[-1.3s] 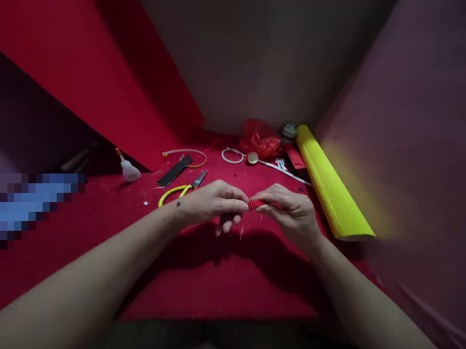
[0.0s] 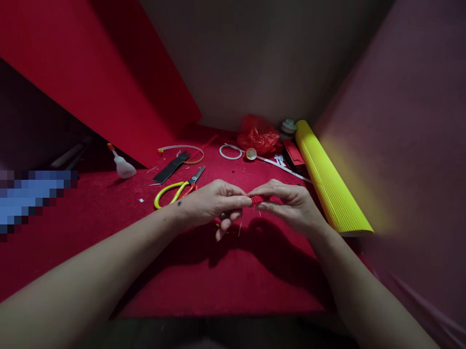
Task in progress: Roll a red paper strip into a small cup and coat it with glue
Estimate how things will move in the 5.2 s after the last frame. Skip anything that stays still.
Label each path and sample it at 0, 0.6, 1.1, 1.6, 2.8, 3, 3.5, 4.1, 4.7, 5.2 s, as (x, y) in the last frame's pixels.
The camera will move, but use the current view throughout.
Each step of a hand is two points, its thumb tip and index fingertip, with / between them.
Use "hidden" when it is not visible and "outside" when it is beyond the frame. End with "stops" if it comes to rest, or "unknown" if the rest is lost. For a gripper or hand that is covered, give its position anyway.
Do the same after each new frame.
left hand: (254, 204)/(244, 215) (251, 205)/(242, 214) (250, 208)/(240, 216) (249, 207)/(240, 216) (255, 200)/(242, 208) (253, 200)/(243, 207) (251, 194)/(245, 207) (249, 199)/(243, 207) (245, 185)/(240, 196) (250, 198)/(242, 204)
right hand: (256, 207)/(249, 199) (249, 207)/(240, 205) (249, 209)/(239, 208) (247, 211)/(239, 204) (254, 201)/(253, 192) (254, 202)/(253, 192) (255, 197)/(251, 192) (249, 205)/(249, 193) (263, 191)/(257, 186) (253, 200)/(251, 191)

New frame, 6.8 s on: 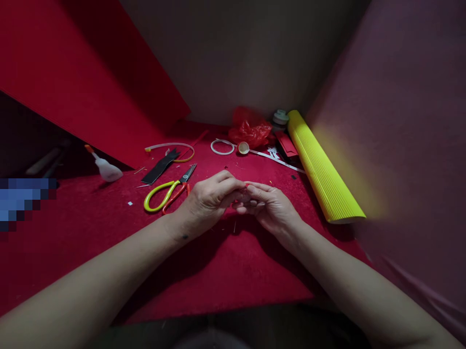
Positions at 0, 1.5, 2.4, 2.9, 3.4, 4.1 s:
left hand: (241, 192)/(248, 189) (243, 198)/(241, 199) (241, 194)/(236, 178) (242, 191)/(240, 193) stops
right hand: (246, 189)/(243, 186) (241, 191)/(237, 186) (238, 195)/(236, 189) (239, 195)/(236, 189) stops

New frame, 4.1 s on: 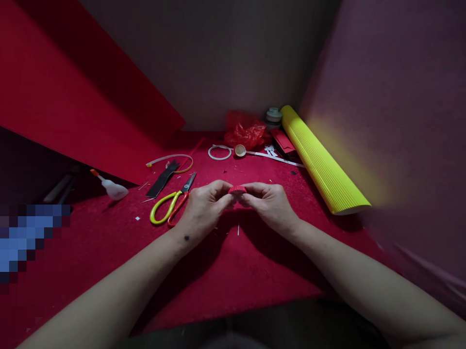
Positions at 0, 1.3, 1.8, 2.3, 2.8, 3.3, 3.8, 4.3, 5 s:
red corrugated paper coil: (237, 192) (234, 190) (234, 191) (232, 188) (223, 179) (218, 179) (222, 182) stops
left hand: (239, 194)/(237, 196) (234, 193)/(237, 190) (233, 193)/(236, 189) (228, 191)/(234, 185) (220, 181)/(226, 174) (215, 182)/(221, 175) (218, 184)/(224, 176) stops
right hand: (239, 196)/(232, 192) (240, 191)/(231, 185) (240, 191)/(230, 191) (241, 189)/(231, 181) (232, 178)/(223, 173) (226, 181)/(217, 178) (228, 182)/(220, 181) (231, 179)/(223, 176) (232, 182)/(223, 179)

